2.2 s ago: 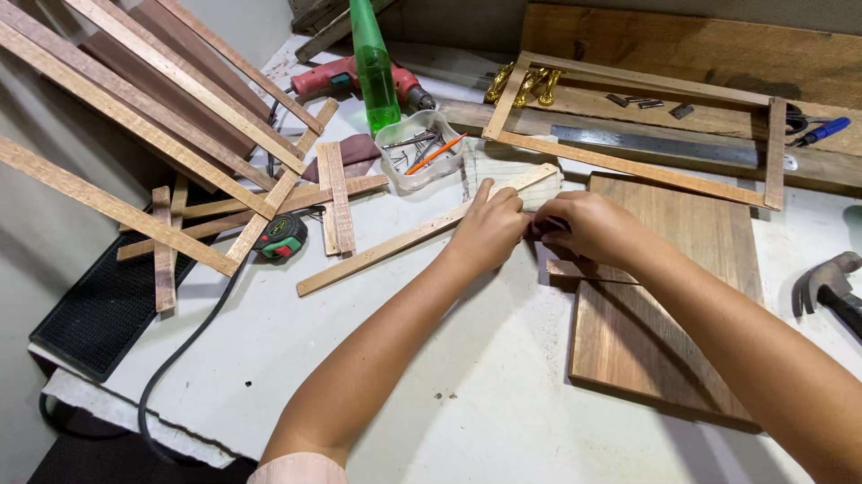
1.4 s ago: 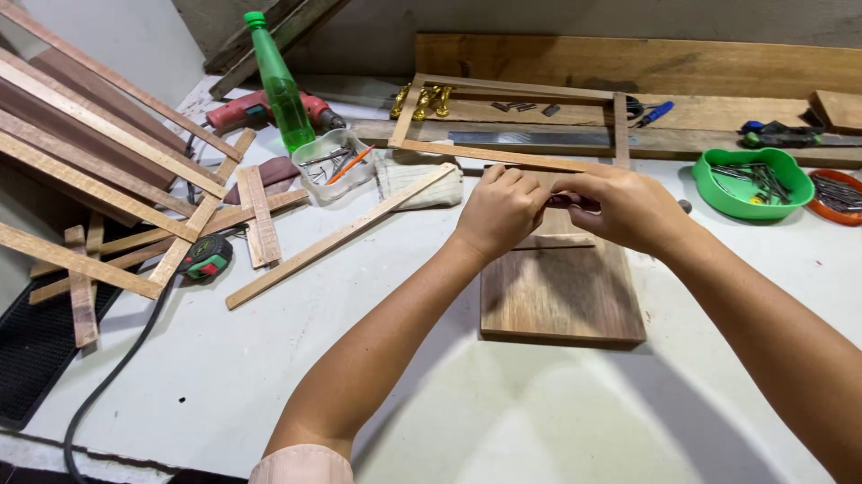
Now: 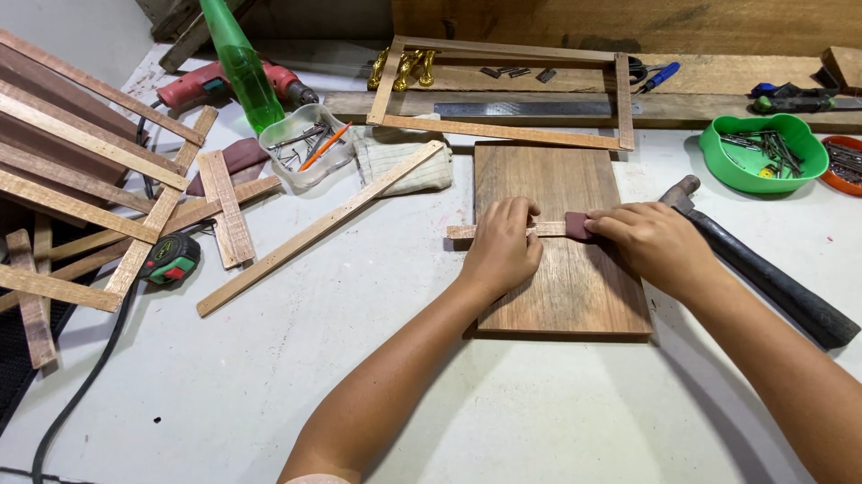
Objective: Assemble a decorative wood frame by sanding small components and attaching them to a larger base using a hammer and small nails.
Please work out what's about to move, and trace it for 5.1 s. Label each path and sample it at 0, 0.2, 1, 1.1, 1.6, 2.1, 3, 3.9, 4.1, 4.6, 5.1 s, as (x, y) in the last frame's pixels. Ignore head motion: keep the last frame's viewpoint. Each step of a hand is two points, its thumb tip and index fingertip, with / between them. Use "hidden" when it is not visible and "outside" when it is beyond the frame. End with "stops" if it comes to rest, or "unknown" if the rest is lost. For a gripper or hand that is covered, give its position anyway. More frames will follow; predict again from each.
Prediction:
folded maroon sandpaper: (578, 226) (580, 227) (551, 231) (550, 229) (559, 225) (593, 230) (564, 237) (546, 236) (536, 226) (536, 228) (528, 203)
short wooden strip: (525, 230) (526, 231) (530, 234) (527, 234) (534, 229) (548, 228) (514, 276) (542, 260) stops
left hand: (529, 237)/(533, 215) (531, 237)/(535, 217) (535, 237)/(535, 222) (538, 240)/(536, 224) (516, 237)/(519, 226) (520, 240)/(520, 230) (516, 219)/(532, 212) (569, 283)/(528, 192) (564, 286)/(523, 193) (566, 284)/(510, 192) (565, 279)/(505, 185)
right hand: (608, 239)/(595, 222) (608, 244)/(593, 223) (588, 245)/(567, 229) (584, 240)/(568, 225) (587, 237)/(571, 220) (625, 238)/(608, 226) (588, 246)/(576, 229) (576, 256)/(554, 232) (568, 247)/(546, 224) (565, 254)/(545, 229) (554, 224)/(536, 205)

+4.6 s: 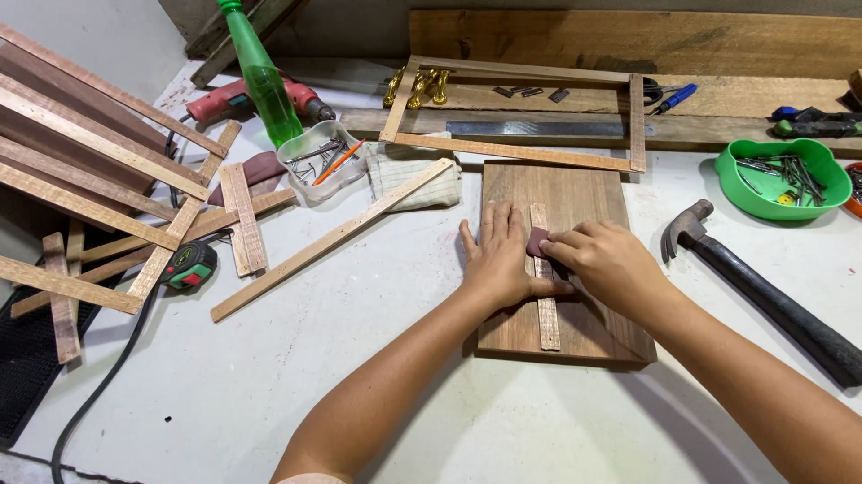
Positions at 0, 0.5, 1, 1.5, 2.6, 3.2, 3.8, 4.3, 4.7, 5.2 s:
folded maroon sandpaper: (539, 242) (532, 217) (525, 195) (562, 205) (525, 202) (525, 228) (528, 243) (533, 196) (574, 190) (542, 238)
short wooden strip: (544, 276) (541, 274) (541, 269) (530, 274) (542, 268) (542, 270) (543, 272) (543, 262) (547, 268) (548, 248)
left hand: (569, 301)/(515, 205) (568, 295)/(510, 198) (570, 297)/(514, 200) (540, 254)/(522, 220) (552, 286)/(507, 204) (550, 287)/(511, 205) (549, 286)/(506, 203) (553, 280)/(512, 203) (532, 241)/(540, 225) (538, 276)/(526, 269)
right hand: (568, 269)/(548, 244) (558, 239)/(540, 219) (553, 210)/(535, 199) (582, 218)/(567, 197) (546, 210)/(533, 200) (553, 242)/(535, 226) (554, 265)/(537, 243) (562, 208)/(540, 192) (595, 206)/(584, 188) (571, 252)/(555, 232)

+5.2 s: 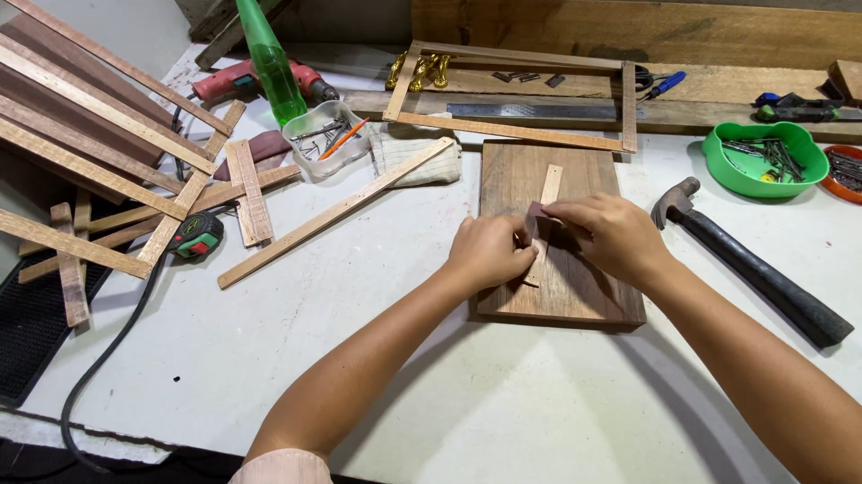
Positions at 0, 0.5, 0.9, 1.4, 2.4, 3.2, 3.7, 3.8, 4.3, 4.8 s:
folded maroon sandpaper: (537, 215) (532, 211) (534, 179) (530, 179) (524, 157) (583, 194) (569, 199) (561, 201) (527, 166) (528, 207)
left hand: (533, 253)/(521, 246) (543, 267)/(519, 211) (546, 270)/(519, 209) (543, 274)/(517, 203) (543, 270)/(522, 218) (565, 237)/(533, 186) (544, 230)/(523, 196) (545, 239)/(513, 191) (552, 266)/(516, 183) (550, 268)/(516, 179)
right hand: (565, 229)/(550, 209) (561, 223)/(544, 211) (559, 192)/(543, 183) (551, 190)/(540, 181) (547, 170)/(531, 157) (603, 214)/(593, 195) (589, 219)/(580, 198) (581, 220)/(571, 200) (551, 177)/(538, 168) (556, 230)/(537, 211)

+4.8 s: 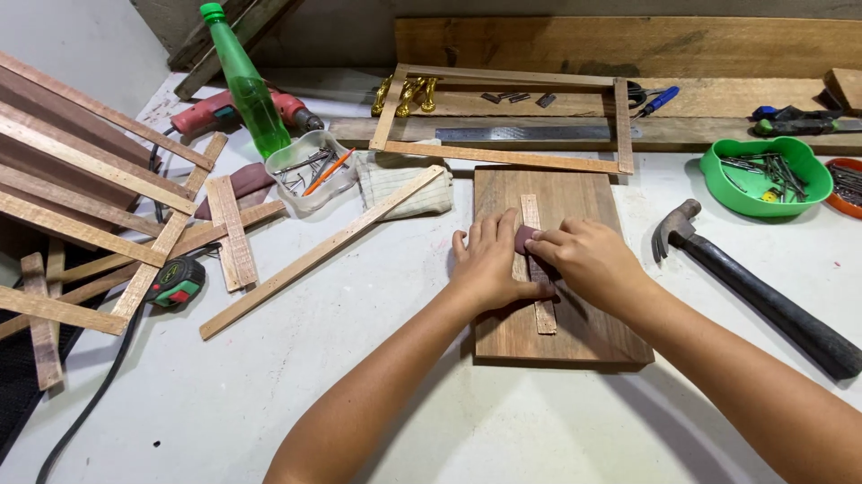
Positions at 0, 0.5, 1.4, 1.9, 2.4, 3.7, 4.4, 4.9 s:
folded maroon sandpaper: (525, 239) (520, 191) (550, 229) (547, 228) (599, 219) (555, 220) (567, 251) (535, 248)
short wooden strip: (537, 265) (535, 258) (541, 243) (540, 240) (560, 236) (550, 234) (550, 244) (539, 255)
left hand: (552, 302)/(511, 209) (554, 293)/(525, 214) (538, 251)/(528, 238) (540, 247)/(533, 238) (539, 252)/(528, 235) (536, 251)/(535, 249) (527, 236)/(519, 212) (548, 279)/(509, 202)
right hand: (555, 262)/(535, 243) (546, 199)/(528, 188) (577, 245)/(561, 230) (566, 249)/(553, 234) (627, 236)/(608, 224) (580, 237)/(565, 221) (597, 264)/(576, 248) (563, 266)/(549, 244)

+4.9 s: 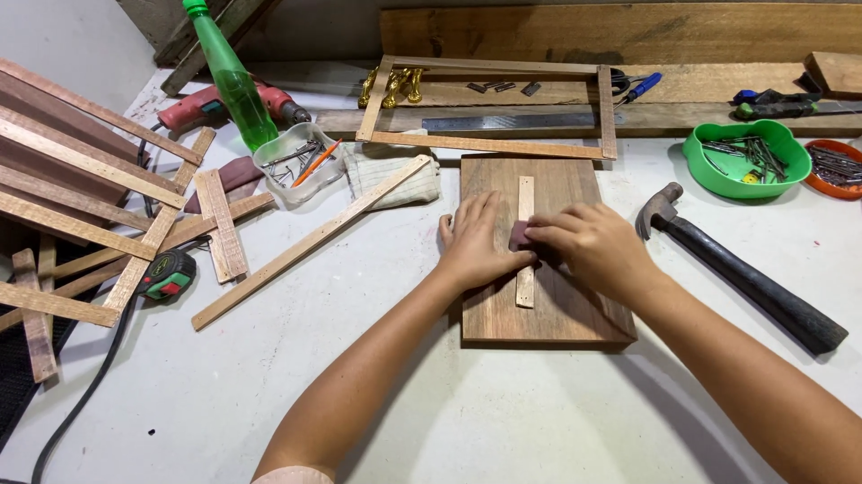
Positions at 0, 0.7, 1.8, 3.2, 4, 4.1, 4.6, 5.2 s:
folded maroon sandpaper: (521, 235) (518, 215) (369, 214) (329, 212) stops
short wooden strip: (525, 242) (523, 244) (520, 252) (520, 252) (489, 252) (448, 246) (379, 247) (381, 242)
left hand: (536, 265)/(495, 191) (535, 266)/(496, 194) (337, 223)/(334, 225) (489, 241)/(471, 232) (489, 266)/(468, 254) (451, 261)/(431, 244) (379, 261)/(363, 247) (459, 146)/(456, 121)
right hand: (549, 252)/(534, 230) (541, 233)/(526, 219) (358, 219)/(350, 209) (521, 212)/(503, 214) (509, 249)/(492, 234) (469, 250)/(454, 232) (396, 242)/(379, 232) (480, 142)/(477, 115)

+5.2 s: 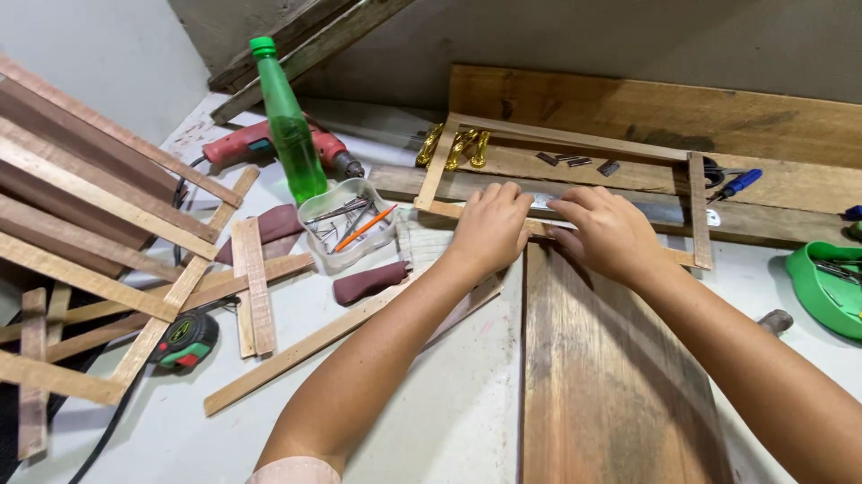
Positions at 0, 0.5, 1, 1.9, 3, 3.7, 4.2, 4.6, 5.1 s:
rectangular wooden frame: (567, 187) (566, 186) (629, 251) (667, 334) (673, 337) (656, 325) stops
long wooden strip: (343, 323) (343, 323) (343, 323) (343, 323) (343, 323) (355, 313) (369, 300) (527, 313) (659, 350)
left hand: (525, 232)/(525, 204) (530, 237)/(527, 225) (590, 333)/(591, 307) (654, 462)/(651, 420) (605, 427)/(599, 403) (410, 296)/(407, 272) (418, 291)/(423, 267) (543, 331)/(545, 301) (620, 359)/(619, 330)
right hand: (553, 235)/(553, 205) (571, 240)/(572, 221) (648, 348)/(651, 324) (722, 468)/(704, 423) (610, 444)/(605, 394) (448, 292)/(429, 266) (458, 275)/(442, 257) (594, 333)/(584, 299) (676, 367)/(662, 335)

